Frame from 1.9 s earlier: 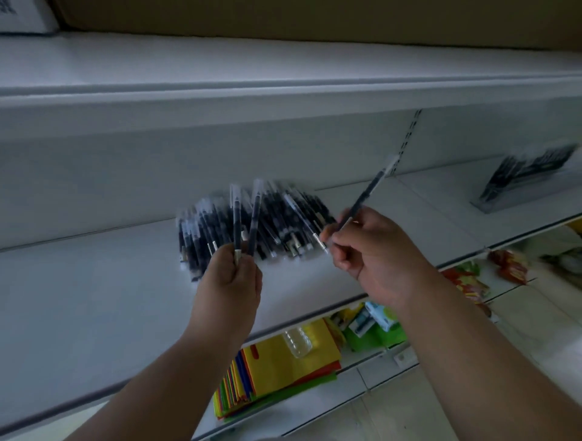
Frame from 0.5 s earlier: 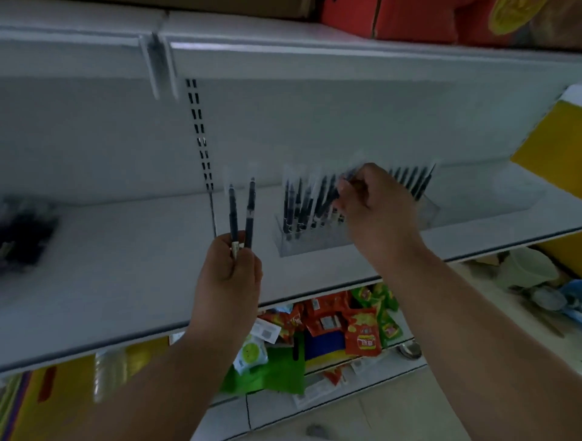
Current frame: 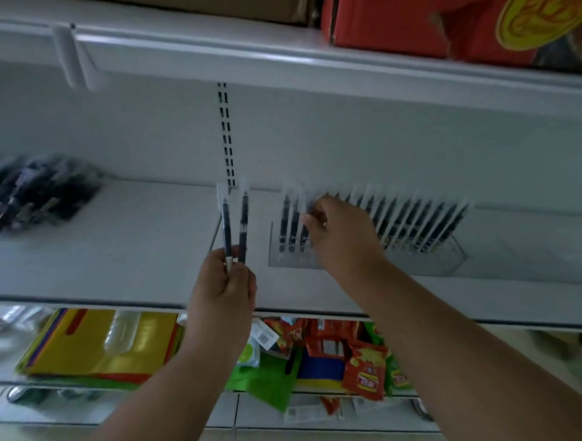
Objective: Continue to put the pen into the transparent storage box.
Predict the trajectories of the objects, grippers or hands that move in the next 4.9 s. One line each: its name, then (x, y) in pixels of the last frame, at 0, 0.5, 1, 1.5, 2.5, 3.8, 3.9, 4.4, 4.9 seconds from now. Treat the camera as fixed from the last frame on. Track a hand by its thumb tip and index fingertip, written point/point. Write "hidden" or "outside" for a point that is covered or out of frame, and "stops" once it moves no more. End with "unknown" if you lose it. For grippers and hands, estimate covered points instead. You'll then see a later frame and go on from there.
black pen with clear cap: (244, 225) (246, 218) (317, 235) (335, 205) hidden hidden hidden hidden hidden
black pen with clear cap: (226, 228) (228, 222) (262, 238) (256, 235) (318, 236) (345, 221) hidden hidden hidden
left hand: (236, 264)/(249, 258) (232, 259)/(245, 257) (255, 283)/(272, 272) (257, 279)/(273, 265) (300, 281)/(316, 282) (308, 276)/(305, 239) (303, 274)/(296, 239) (131, 337)/(125, 308) outside
right hand: (305, 211)/(312, 221) (304, 217)/(313, 224) (327, 222)/(325, 232) (343, 193)/(341, 199) (327, 211)/(327, 228) (334, 226)/(344, 214) (329, 230)/(340, 213) (122, 269)/(136, 228) outside

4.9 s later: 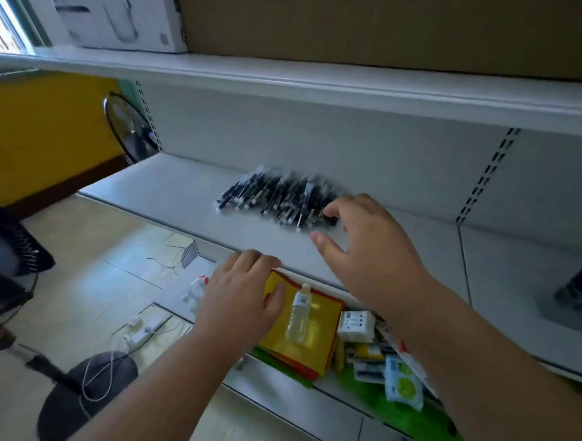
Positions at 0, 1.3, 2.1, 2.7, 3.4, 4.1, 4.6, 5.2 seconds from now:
black pen with clear cap: hidden hidden hidden (256, 163) (526, 288) outside outside outside
black pen with clear cap: hidden hidden (202, 163) (199, 156) (386, 233) (577, 247) (568, 261) outside
black pen with clear cap: hidden hidden (199, 166) (196, 160) (376, 239) (564, 254) (560, 271) outside
left hand: (281, 282)/(279, 264) (219, 196)/(213, 198) (196, 184)/(185, 197) (196, 176)/(188, 191) (371, 264)/(350, 279) (565, 285)/(541, 303) (570, 300)/(568, 326) outside
right hand: (314, 228)/(323, 212) (226, 171)/(240, 166) (242, 186)/(250, 190) (242, 184)/(246, 178) (486, 291)/(497, 279) outside outside outside

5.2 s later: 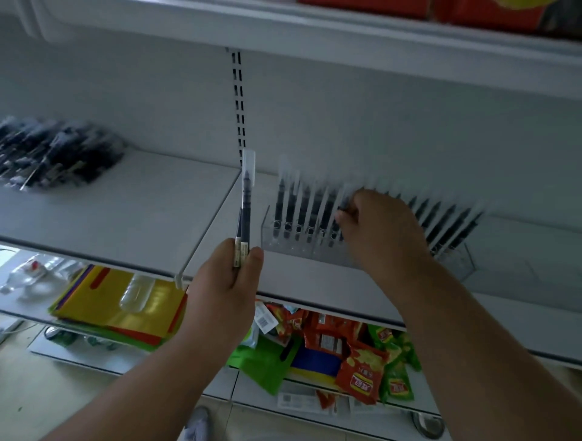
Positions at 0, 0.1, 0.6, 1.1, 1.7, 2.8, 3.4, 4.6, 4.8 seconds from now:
black pen with clear cap: (246, 206) (251, 204) (324, 199) (371, 198) (356, 217) hidden hidden hidden hidden
black pen with clear cap: (240, 217) (244, 215) (302, 208) (284, 210) (284, 212) (388, 203) (367, 219) hidden hidden
left hand: (255, 247)/(247, 274) (258, 246)/(250, 273) (293, 247)/(286, 272) (276, 253)/(276, 281) (275, 258)/(273, 285) (315, 261)/(320, 236) (309, 262)/(319, 235) outside/(4, 312) outside
right hand: (339, 205)/(353, 222) (335, 209)/(352, 224) (318, 196)/(322, 212) (373, 190)/(378, 205) (350, 215)/(362, 228) (399, 188)/(405, 188) (367, 216)/(375, 206) outside/(0, 191) outside

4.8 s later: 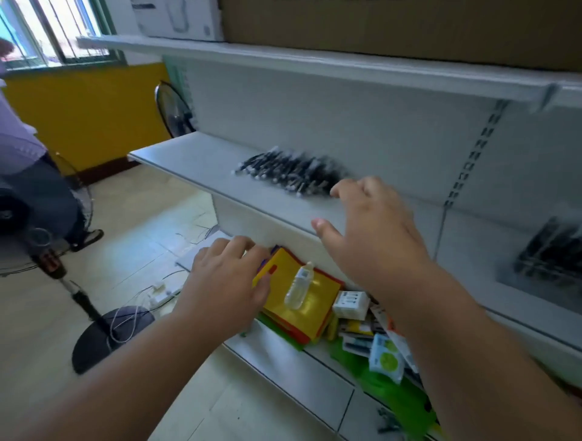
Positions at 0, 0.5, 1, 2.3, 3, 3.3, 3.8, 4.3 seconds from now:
black pen with clear cap: hidden hidden hidden hidden hidden hidden (255, 151) (266, 145)
black pen with clear cap: hidden hidden hidden hidden (205, 121) (206, 130) (204, 134) (224, 138)
black pen with clear cap: hidden hidden hidden hidden (206, 120) (205, 126) (204, 130) (222, 133)
left hand: (265, 275)/(260, 262) (207, 221)/(211, 214) (213, 181)/(217, 179) (244, 160)/(241, 158) (198, 138)/(201, 140) (200, 145)/(195, 147) (196, 146)/(194, 152) (216, 150)/(214, 154)
right hand: (313, 213)/(331, 194) (236, 169)/(258, 152) (229, 140)/(246, 131) (231, 132)/(249, 129) (254, 158)/(259, 160) (259, 166)/(254, 163) (260, 162)/(258, 163) (254, 158)/(254, 148)

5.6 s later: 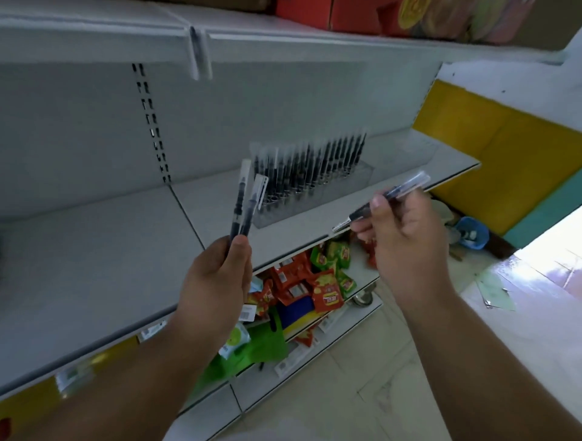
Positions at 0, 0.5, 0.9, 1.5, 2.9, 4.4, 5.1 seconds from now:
black pen with clear cap: (380, 202) (344, 149) (328, 160) hidden hidden hidden hidden
black pen with clear cap: (250, 216) (282, 192) (311, 201) (347, 182) hidden hidden hidden
black pen with clear cap: (238, 207) (272, 185) (301, 194) (340, 177) (338, 174) hidden hidden
left hand: (238, 236)/(243, 275) (280, 213)/(288, 240) (310, 219)/(328, 238) (355, 199)/(350, 212) (339, 199)/(348, 210) (341, 209)/(321, 199) outside
right hand: (377, 196)/(373, 201) (344, 136)/(355, 151) (322, 151)/(337, 160) (346, 176)/(348, 186) (345, 155)/(350, 167) (380, 159)/(376, 139) (110, 424)/(71, 355)

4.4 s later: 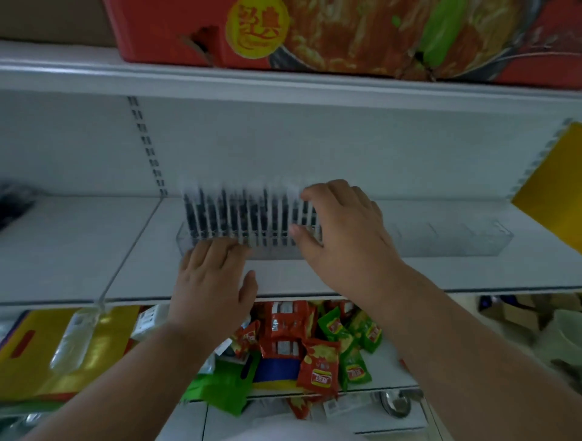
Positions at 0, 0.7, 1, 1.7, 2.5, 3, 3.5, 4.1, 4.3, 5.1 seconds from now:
left hand: (246, 272)/(239, 252) outside outside outside outside outside outside outside outside outside
right hand: (295, 225)/(307, 199) outside outside outside outside outside outside outside outside outside

